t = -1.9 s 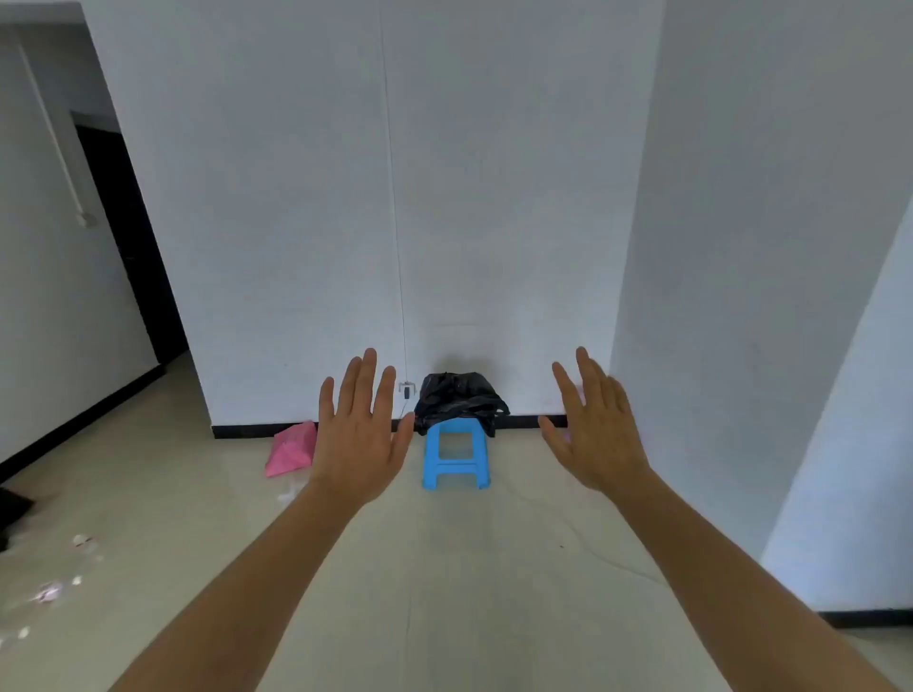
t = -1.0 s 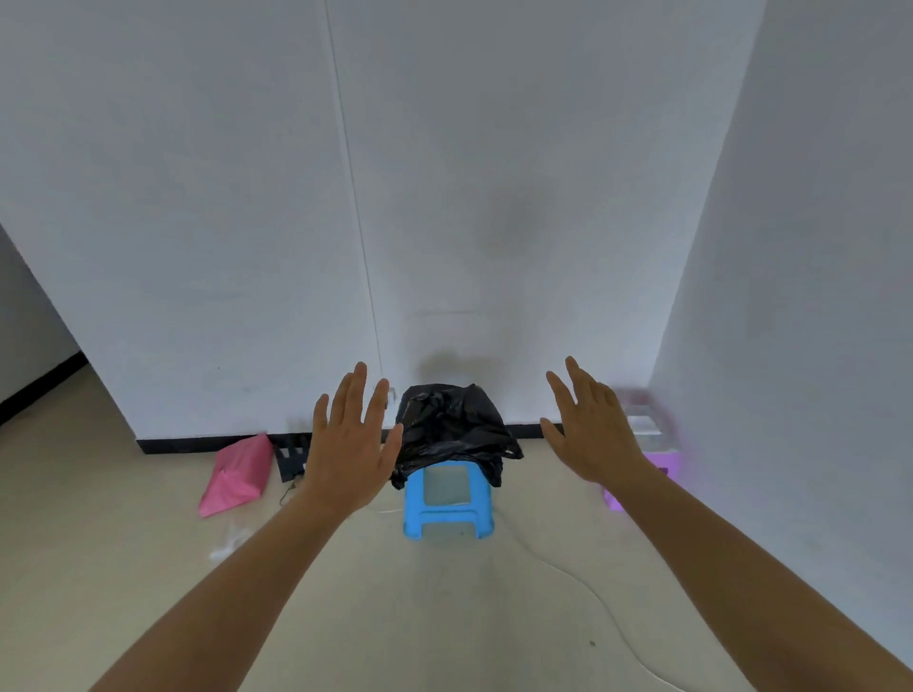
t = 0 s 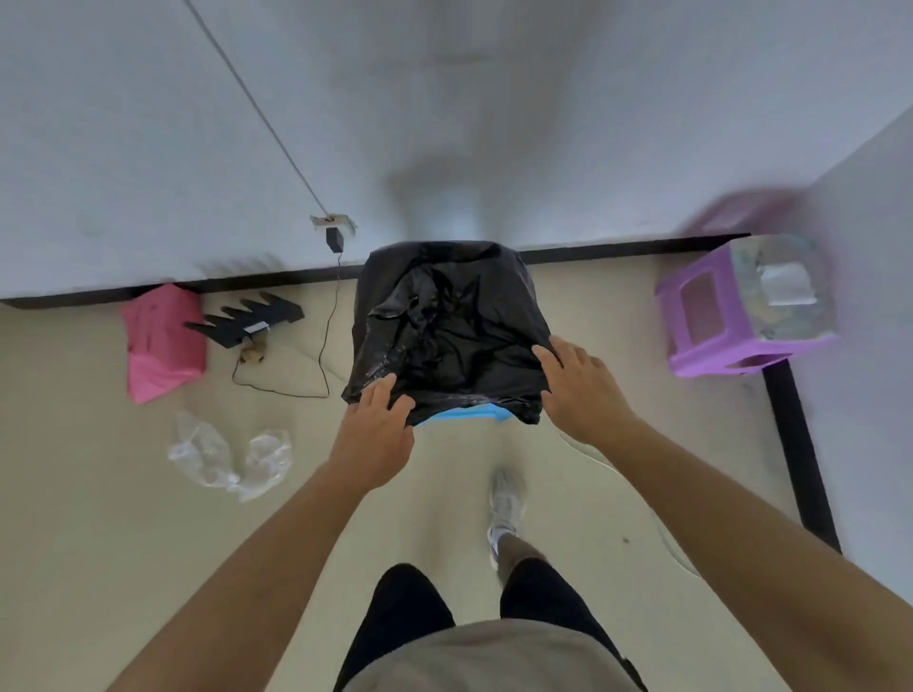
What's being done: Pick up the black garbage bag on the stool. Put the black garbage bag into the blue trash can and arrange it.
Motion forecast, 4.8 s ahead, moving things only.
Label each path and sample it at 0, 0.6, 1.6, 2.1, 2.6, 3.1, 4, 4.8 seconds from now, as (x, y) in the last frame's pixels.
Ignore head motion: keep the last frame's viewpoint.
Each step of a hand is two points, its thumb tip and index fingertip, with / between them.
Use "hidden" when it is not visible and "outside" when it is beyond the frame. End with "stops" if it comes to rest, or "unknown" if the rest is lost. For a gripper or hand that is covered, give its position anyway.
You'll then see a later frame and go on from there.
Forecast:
black garbage bag: (448, 331) (446, 316) outside outside hidden hidden hidden hidden
left hand: (409, 424)/(407, 400) (414, 384)/(411, 369) outside unknown
right hand: (546, 387)/(541, 341) (529, 369)/(518, 352) outside unknown

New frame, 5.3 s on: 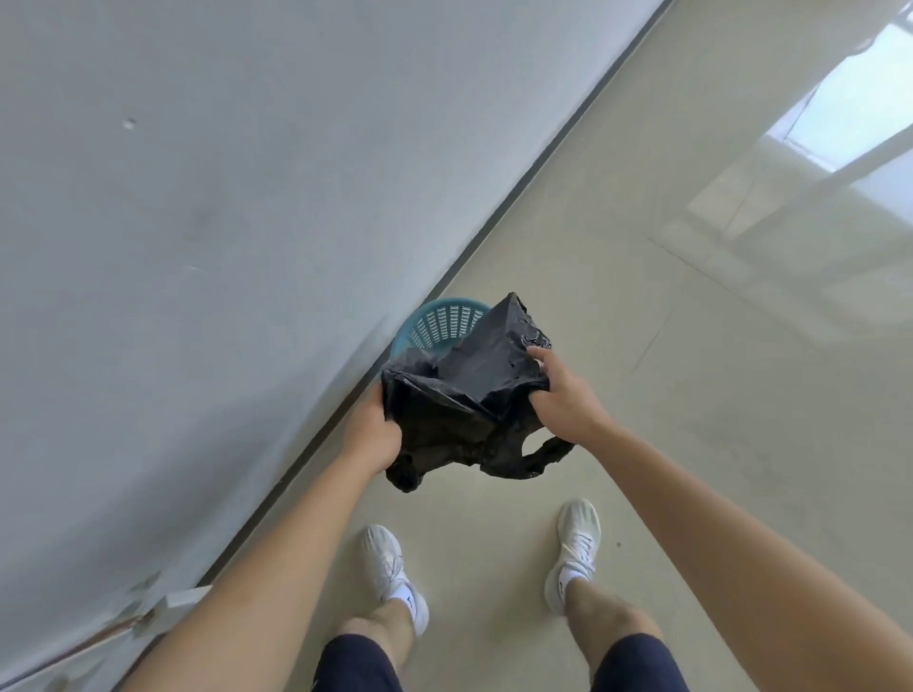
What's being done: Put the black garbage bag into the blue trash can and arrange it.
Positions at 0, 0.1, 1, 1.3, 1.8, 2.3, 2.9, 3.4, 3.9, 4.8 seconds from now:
black garbage bag: (468, 397) (468, 385) (457, 368) (457, 379) (472, 374) (464, 366) (470, 368) (467, 335) (472, 346) (481, 345)
left hand: (389, 409)/(399, 378) (399, 397)/(413, 369) (438, 375)/(443, 364) (412, 343)/(426, 330) (420, 328)/(406, 346) (399, 332)/(393, 324) (432, 337)/(438, 315) (421, 331)/(411, 316) (503, 384)/(482, 380) (503, 385)/(503, 374)
right hand: (540, 397)/(527, 348) (531, 393)/(515, 348) (479, 378)/(489, 386) (487, 363)/(486, 356) (512, 339)/(514, 331) (517, 324)/(503, 313) (518, 318)/(521, 328) (558, 330)/(562, 323) (531, 311)/(528, 311) (564, 325)/(547, 336)

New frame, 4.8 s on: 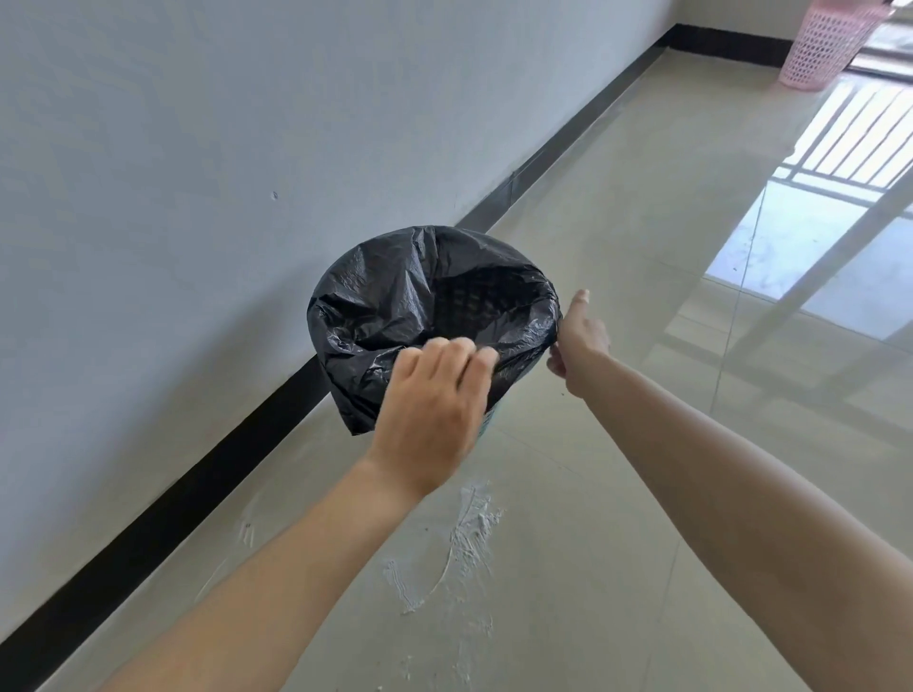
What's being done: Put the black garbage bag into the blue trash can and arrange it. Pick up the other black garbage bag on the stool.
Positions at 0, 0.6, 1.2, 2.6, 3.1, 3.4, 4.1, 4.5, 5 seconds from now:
black garbage bag: (431, 311) (405, 316) (387, 320) (407, 370) (401, 344) (396, 295) (396, 295) (396, 295) hidden
left hand: (480, 376)/(479, 355) (405, 386)/(389, 389) (404, 409)/(376, 394) (339, 382)/(339, 362) (322, 354)/(313, 309) (289, 302)/(267, 242) unknown
right hand: (583, 289)/(556, 328) (519, 339)/(501, 362) (506, 356)/(497, 371) (386, 343)/(367, 322) (474, 305)/(486, 268) (466, 254)/(490, 196) unknown

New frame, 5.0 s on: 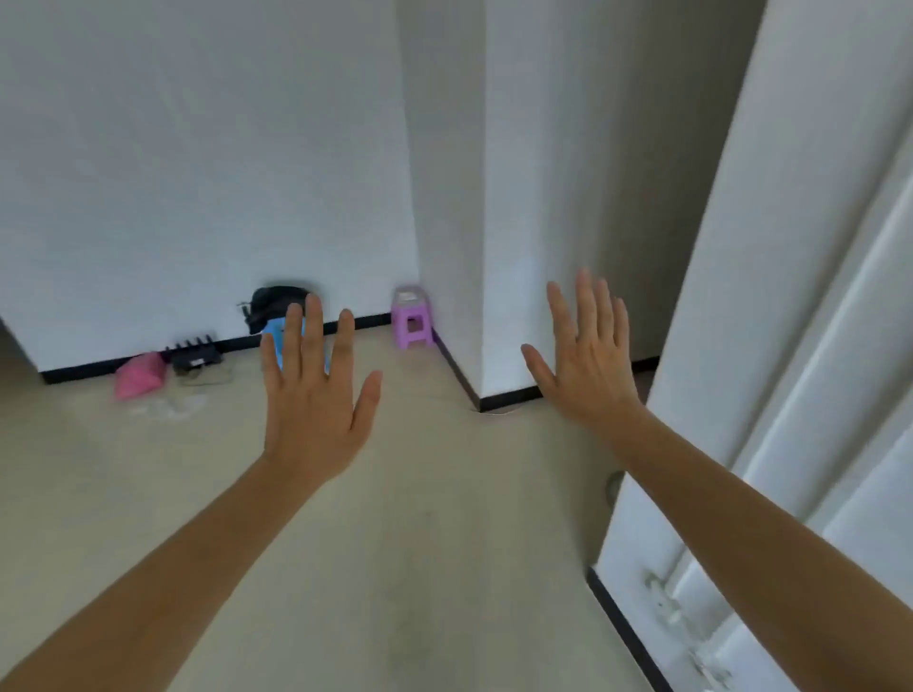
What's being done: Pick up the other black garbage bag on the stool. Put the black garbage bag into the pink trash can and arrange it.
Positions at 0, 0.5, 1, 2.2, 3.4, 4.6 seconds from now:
black garbage bag: (275, 305) (275, 305) (275, 305) (275, 305) (285, 299) (318, 234)
left hand: (369, 370)/(338, 314) (179, 316)/(148, 283) (222, 242)/(206, 221) (237, 213)/(230, 207) (262, 310)/(263, 310) (327, 226)/(334, 222)
right hand: (527, 345)/(556, 287) (288, 309)/(299, 268) (290, 247)/(299, 222) (275, 223)/(281, 211) (305, 309)/(307, 302) (326, 246)/(335, 239)

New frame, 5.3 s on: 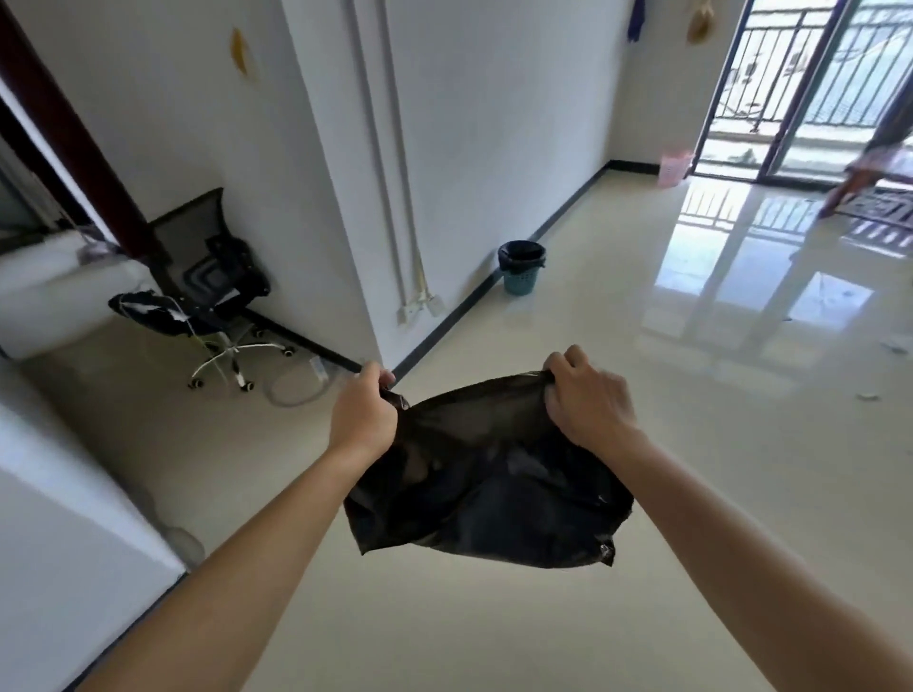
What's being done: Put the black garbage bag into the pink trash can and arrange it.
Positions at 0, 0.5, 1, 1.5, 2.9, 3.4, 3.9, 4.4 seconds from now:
black garbage bag: (485, 475) (594, 317) (690, 224) (692, 168) (698, 83) (703, 73) (691, 76) (699, 84)
left hand: (369, 405)/(390, 382) (553, 246)/(547, 254) (676, 158)/(665, 167) (677, 124)/(664, 134) (692, 59)/(685, 61) (693, 52)/(690, 52) (677, 62)/(673, 63) (688, 68)/(684, 69)
right hand: (553, 384)/(555, 376) (698, 250)/(689, 249) (737, 192)/(763, 169) (733, 136)/(740, 130) (727, 59)/(731, 56) (727, 54)/(732, 51) (706, 57)/(717, 61) (724, 78)/(723, 75)

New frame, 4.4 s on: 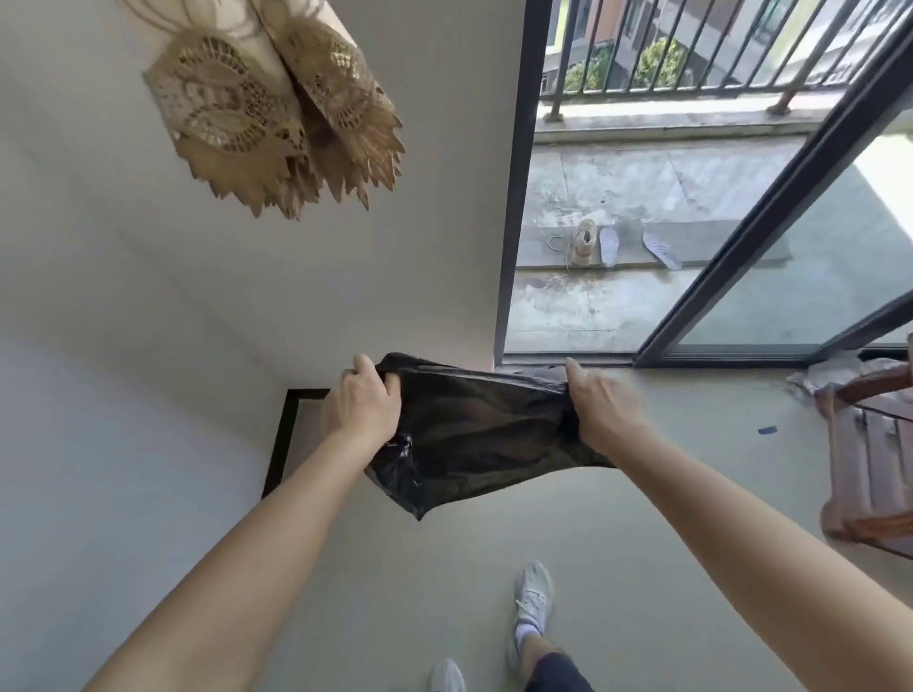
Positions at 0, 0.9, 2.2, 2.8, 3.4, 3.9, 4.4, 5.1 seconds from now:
black garbage bag: (478, 428) (451, 416) (455, 425) (453, 435) (461, 426) (459, 425) (460, 433) (451, 417)
left hand: (387, 369)/(368, 379) (421, 431)/(426, 420) (410, 412)/(416, 395) (399, 415)/(403, 408) (432, 413)/(430, 399) (426, 408)/(423, 412) (433, 420)/(429, 424) (438, 407)/(431, 394)
right hand: (596, 415)/(576, 368) (481, 425)/(471, 418) (481, 419)/(492, 403) (489, 412)/(476, 405) (477, 403)/(481, 388) (476, 403)/(486, 391) (476, 415)/(494, 416) (477, 400)/(485, 397)

